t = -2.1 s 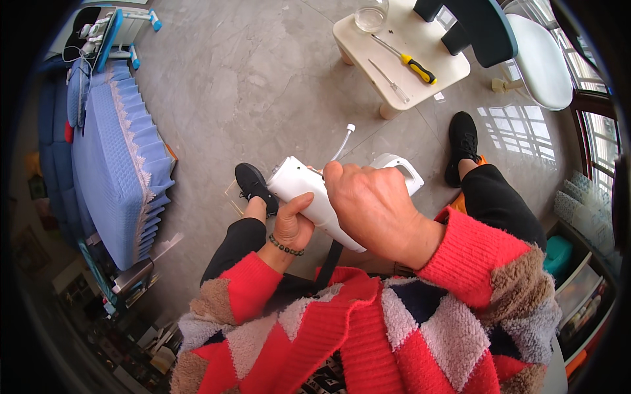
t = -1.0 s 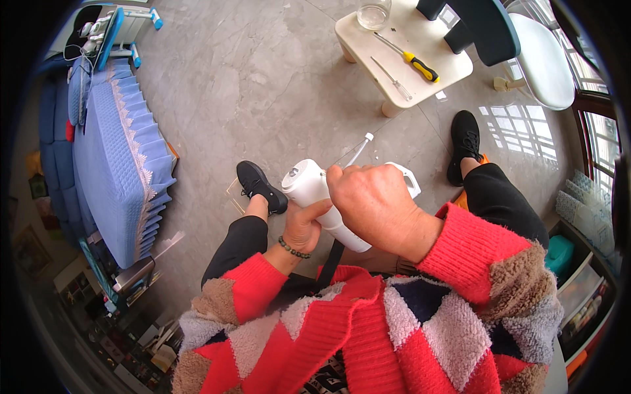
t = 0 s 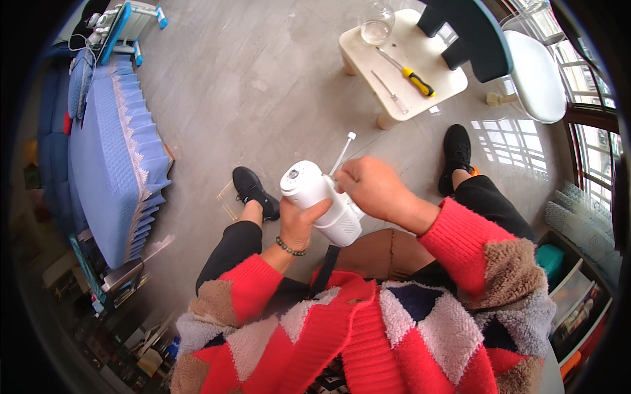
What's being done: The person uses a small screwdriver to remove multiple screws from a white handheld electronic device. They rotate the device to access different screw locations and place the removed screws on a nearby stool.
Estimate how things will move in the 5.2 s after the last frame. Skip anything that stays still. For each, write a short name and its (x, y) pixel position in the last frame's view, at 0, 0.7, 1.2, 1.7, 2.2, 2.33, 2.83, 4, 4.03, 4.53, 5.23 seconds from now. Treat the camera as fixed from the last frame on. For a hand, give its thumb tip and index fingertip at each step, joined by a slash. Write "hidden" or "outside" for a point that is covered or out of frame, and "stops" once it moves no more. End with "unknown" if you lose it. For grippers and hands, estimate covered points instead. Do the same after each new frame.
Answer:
white handheld spray gun: (332, 206) (325, 204) (329, 203) (324, 210) (324, 221) (326, 222) (324, 222) (323, 221) (323, 221) (320, 222) (313, 213)
small screwdriver: (334, 178) (333, 172) (331, 168) (334, 169) (327, 189) (329, 190) (327, 193) (326, 195) (326, 195) (324, 195) hidden
left hand: (326, 203)/(316, 178) (321, 189)/(306, 165) (329, 188)/(318, 166) (305, 190)/(303, 169) (309, 205)/(306, 184) (310, 209)/(307, 187) (312, 212)/(308, 187) (312, 213)/(309, 194) (312, 213)/(309, 194) (316, 217)/(313, 196) (325, 221)/(319, 199)
right hand: (335, 180)/(346, 186) (327, 171)/(335, 173) (338, 174)/(344, 164) (353, 186)/(355, 180) (346, 200)/(349, 193) (346, 202)/(348, 194) (347, 207)/(348, 200) (345, 212)/(346, 206) (346, 212)/(345, 206) (344, 212)/(344, 206) (340, 224)/(342, 219)

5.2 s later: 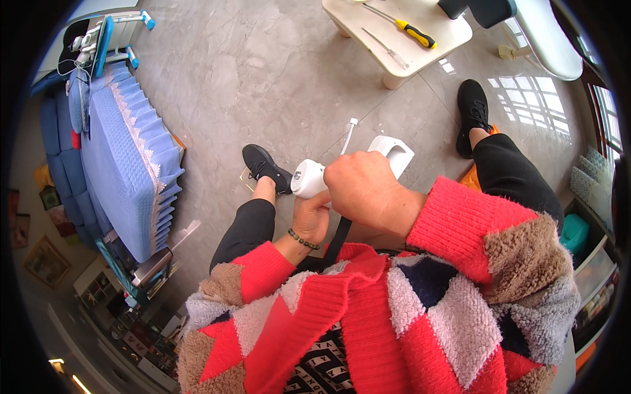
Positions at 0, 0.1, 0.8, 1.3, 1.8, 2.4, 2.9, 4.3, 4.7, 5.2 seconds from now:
white handheld spray gun: (318, 184) (319, 184) (317, 181) (339, 194) (316, 179) (324, 183) (325, 185) (313, 180) (312, 180) (314, 175)
left hand: (332, 192)/(324, 169) (332, 192)/(323, 169) (332, 188)/(324, 165) (331, 186)/(319, 164) (328, 184)/(320, 161) (318, 179)/(312, 160) (317, 184)/(313, 161) (324, 189)/(316, 164) stops
right hand: (342, 195)/(345, 189) (343, 195)/(344, 190) (347, 192)/(347, 190) (330, 176)/(339, 181) (336, 180)/(338, 171) (342, 172)/(341, 161) (344, 174)/(343, 165) (337, 184)/(338, 174) (339, 188)/(344, 184) (338, 186)/(345, 181)

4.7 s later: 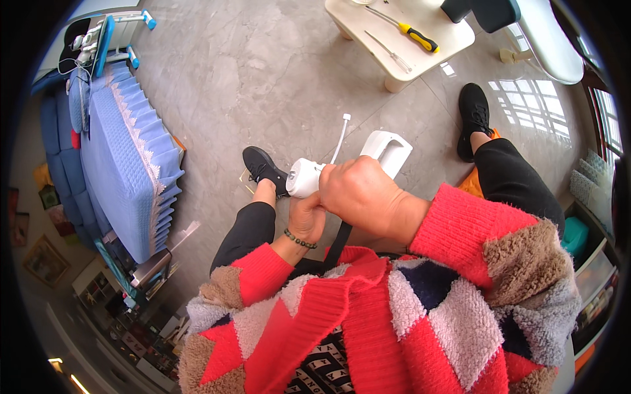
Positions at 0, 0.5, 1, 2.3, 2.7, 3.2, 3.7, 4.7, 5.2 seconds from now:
white handheld spray gun: (313, 183) (315, 178) (332, 187) (321, 168) (328, 162) (326, 165) (336, 159) (331, 154) (325, 164)
left hand: (327, 191)/(320, 167) (327, 189)/(317, 164) (327, 182)/(311, 157) (314, 148)/(288, 127) (316, 137)/(296, 117) (316, 143)/(291, 121) (321, 138)/(304, 117) (317, 145)/(294, 122) (317, 138)/(297, 120)
right hand: (340, 192)/(345, 188) (339, 190)/(346, 185) (334, 177)/(340, 177) (321, 139)/(332, 135) (314, 120)/(333, 117) (323, 134)/(329, 128) (319, 114)/(330, 108) (326, 123)/(334, 132) (335, 136)/(340, 128)

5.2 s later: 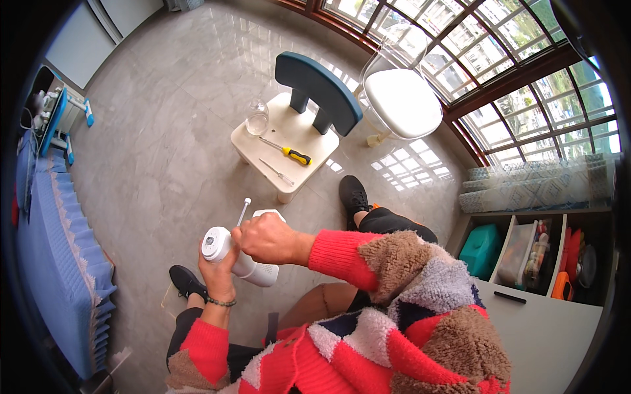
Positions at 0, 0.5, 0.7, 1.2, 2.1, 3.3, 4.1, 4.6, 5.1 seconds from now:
white handheld spray gun: (245, 264) (244, 257) (246, 262) (243, 247) (244, 256) (233, 254) (246, 278) (247, 278) (251, 293)
small screwdriver: hidden hidden hidden (241, 233) (241, 231) (242, 226) (254, 269) (259, 262) (249, 279)
left hand: (236, 246)/(219, 234) (237, 241)/(219, 229) (239, 244)/(223, 230) (243, 249)/(218, 233) (239, 247)/(218, 233) (218, 234)/(204, 223) (215, 239)/(230, 236) (248, 277)/(237, 254) (246, 292)/(246, 269)
right hand: (248, 242)/(250, 235) (233, 225)/(242, 226) (250, 240)/(247, 231) (243, 228)/(246, 242) (244, 232)/(252, 239) (246, 218)/(245, 234) (250, 283)/(261, 267) (243, 270)/(257, 275) (259, 282)/(263, 277)

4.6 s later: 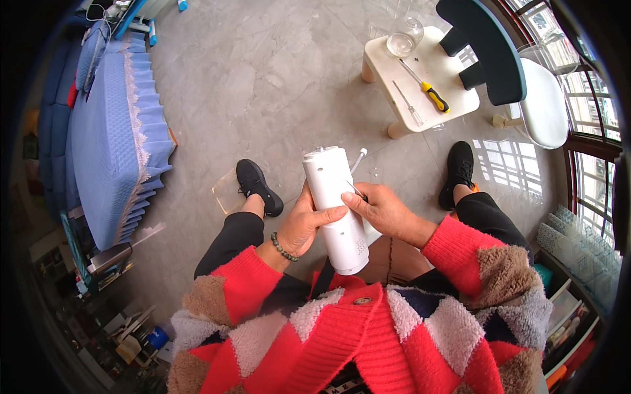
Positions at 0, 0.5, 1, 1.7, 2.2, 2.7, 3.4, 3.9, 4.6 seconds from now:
white handheld spray gun: (338, 207) (329, 221) (324, 220) (304, 181) (303, 179) (301, 179) (301, 181) (290, 178) hidden
small screwdriver: (360, 194) (338, 208) (335, 222) (345, 214) (340, 221) (336, 227) (329, 230) (328, 244) (331, 250)
left hand: (344, 207)/(337, 174) (325, 219)/(334, 193) (322, 219)/(336, 191) (284, 160)/(293, 145) (285, 164)/(292, 141) (282, 170)/(284, 138) (278, 173)/(285, 136) (270, 170)/(272, 138) unknown
right hand: (340, 197)/(349, 206) (349, 216)/(355, 212) (357, 231)/(358, 222) (365, 220)/(365, 218) (360, 223)/(361, 220) (358, 234)/(358, 227) (353, 238)/(350, 238) (350, 249)/(352, 249) (354, 257)/(356, 257)

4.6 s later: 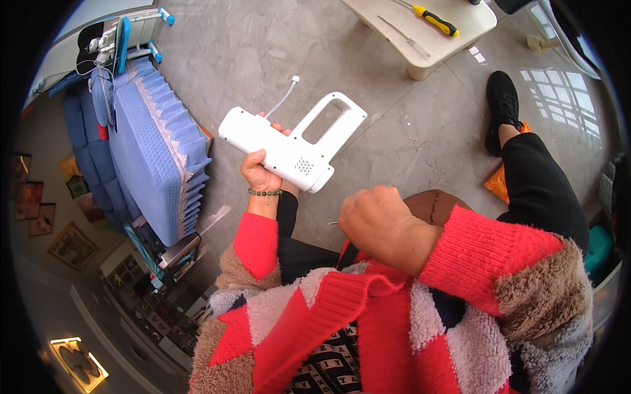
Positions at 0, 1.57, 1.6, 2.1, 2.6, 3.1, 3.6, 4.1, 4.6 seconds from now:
white handheld spray gun: hidden (282, 158) (281, 157) (282, 159) (285, 160) (286, 162) (290, 164) (295, 162) (292, 158)
small screwdriver: (335, 223) (333, 215) (332, 215) (323, 206) (313, 162) (314, 156) (312, 157) (317, 158) (320, 153)
right hand: (363, 228)/(366, 228) (356, 209)/(337, 177) (356, 209)/(336, 177) (345, 202)/(323, 161) (335, 177)/(342, 172) (334, 175)/(337, 165) (338, 176)/(335, 167) (336, 173)/(338, 170) (334, 163)/(340, 158)

